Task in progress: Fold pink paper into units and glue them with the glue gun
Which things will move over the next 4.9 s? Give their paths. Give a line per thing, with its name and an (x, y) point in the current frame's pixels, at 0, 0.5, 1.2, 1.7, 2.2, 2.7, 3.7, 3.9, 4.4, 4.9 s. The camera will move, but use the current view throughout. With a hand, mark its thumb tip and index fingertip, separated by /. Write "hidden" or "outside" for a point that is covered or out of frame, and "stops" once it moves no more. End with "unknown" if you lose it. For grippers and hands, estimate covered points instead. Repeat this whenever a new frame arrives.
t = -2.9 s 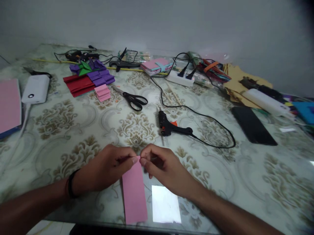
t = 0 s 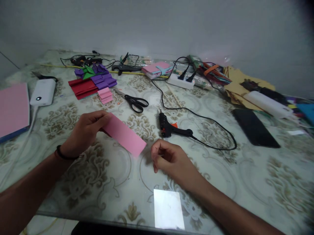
pink paper sheet: (124, 134) (132, 149) (134, 147) (134, 146) (135, 150) (136, 151) (129, 150) (129, 152) (133, 166) (135, 165)
left hand: (114, 116)/(114, 125) (125, 127)/(124, 136) (135, 158)/(139, 138) (140, 163)/(139, 143) (137, 162)/(138, 145) (134, 152)/(134, 151) (130, 144)/(130, 141) (131, 144)/(132, 141) (135, 154)/(138, 149) (134, 150)/(130, 156)
right hand: (151, 158)/(154, 159) (143, 154)/(139, 154) (145, 154)/(143, 153) (136, 170)/(138, 154) (141, 161)/(138, 151) (143, 159)/(140, 147) (143, 155)/(148, 158) (146, 156)/(144, 134) (141, 169)/(129, 163) (141, 169)/(140, 171)

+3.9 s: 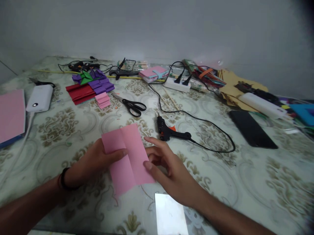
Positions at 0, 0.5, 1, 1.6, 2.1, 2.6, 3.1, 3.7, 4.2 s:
pink paper sheet: (128, 158) (132, 173) (134, 171) (138, 167) (140, 165) stops
left hand: (129, 150)/(130, 146) (134, 160)/(136, 155) (132, 156)/(128, 162) (133, 159)/(129, 168) (133, 161)/(127, 166) (134, 163)/(127, 168) stops
right hand: (145, 162)/(142, 139) (140, 175)/(127, 170) (140, 176)/(139, 178) (142, 164)/(145, 159) (142, 159)/(140, 163) (144, 159)/(142, 165) (147, 153)/(149, 166) (148, 151)/(155, 165) (149, 151)/(156, 166)

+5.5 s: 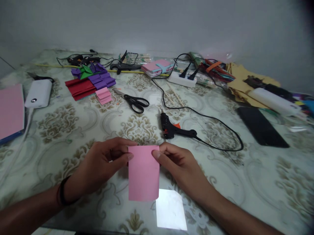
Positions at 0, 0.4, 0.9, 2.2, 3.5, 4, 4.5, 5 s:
pink paper sheet: (144, 173) (144, 174) (144, 175) (141, 170) (140, 167) (141, 162) (140, 159) (140, 158)
left hand: (133, 155)/(137, 147) (132, 155)/(137, 148) (132, 156)/(137, 149) (130, 152)/(136, 145) (130, 149)/(133, 137) (135, 158)/(132, 166) (134, 155)/(129, 164) (134, 154)/(129, 164)
right hand: (151, 150)/(155, 163) (152, 149)/(158, 163) (155, 147)/(162, 165) (148, 151)/(157, 169) (145, 155)/(158, 174) (147, 153)/(159, 170) (146, 155)/(157, 173) (145, 156)/(155, 175)

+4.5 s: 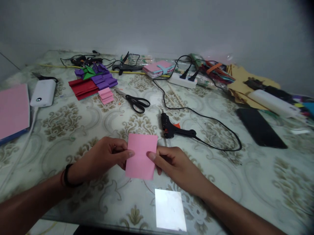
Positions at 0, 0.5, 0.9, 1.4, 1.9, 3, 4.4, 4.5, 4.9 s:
pink paper sheet: (141, 157) (141, 155) (141, 153) (140, 152) (139, 150) (143, 169) (142, 172) (141, 173) (145, 173)
left hand: (135, 153)/(130, 162) (135, 151)/(131, 161) (136, 150)/(131, 160) (136, 150)/(130, 159) (136, 148)/(128, 157) (136, 165)/(135, 169) (136, 162)/(137, 171) (137, 163)/(136, 173) (130, 159)/(123, 168)
right hand: (147, 152)/(157, 170) (146, 154)/(156, 172) (145, 154)/(156, 173) (144, 157)/(156, 176) (142, 161)/(155, 176) (146, 159)/(147, 164) (147, 163)/(148, 166) (146, 165)/(147, 171) (153, 161)/(158, 167)

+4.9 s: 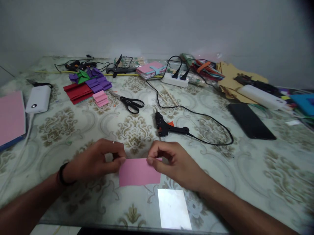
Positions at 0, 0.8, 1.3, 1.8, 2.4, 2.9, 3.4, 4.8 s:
pink paper sheet: (140, 172) (135, 182) (130, 140) (133, 147) (136, 154) (140, 148) (145, 143) (139, 154)
left hand: (125, 159)/(118, 169) (133, 167)/(131, 178) (118, 132)/(120, 140) (127, 142)/(129, 135) (130, 150)/(136, 139) (131, 143)/(141, 136) (139, 169)/(137, 128) (123, 149)/(131, 150)
right hand: (147, 160)/(152, 165) (143, 173)/(146, 177) (141, 154)/(143, 155) (132, 167)/(139, 165) (139, 165)/(140, 162) (147, 157)/(154, 167) (155, 150)/(152, 153) (157, 148)/(150, 147)

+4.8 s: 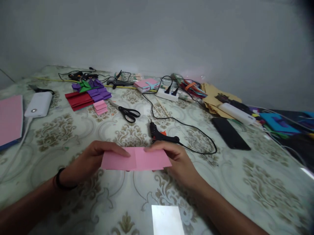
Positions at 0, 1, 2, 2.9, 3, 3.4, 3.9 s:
pink paper sheet: (136, 159) (134, 170) (135, 161) (134, 172) (135, 169) (136, 160) (139, 166)
left hand: (122, 154)/(129, 155) (131, 168)/(134, 171) (118, 158)/(119, 163) (130, 168)/(130, 175) (125, 165)/(127, 170) (121, 148)/(122, 144) (129, 174)/(135, 142)
right hand: (152, 154)/(146, 153) (141, 167)/(140, 172) (157, 158)/(156, 162) (141, 169)/(141, 176) (145, 165)/(145, 172) (150, 159)/(150, 161) (144, 156)/(148, 161)

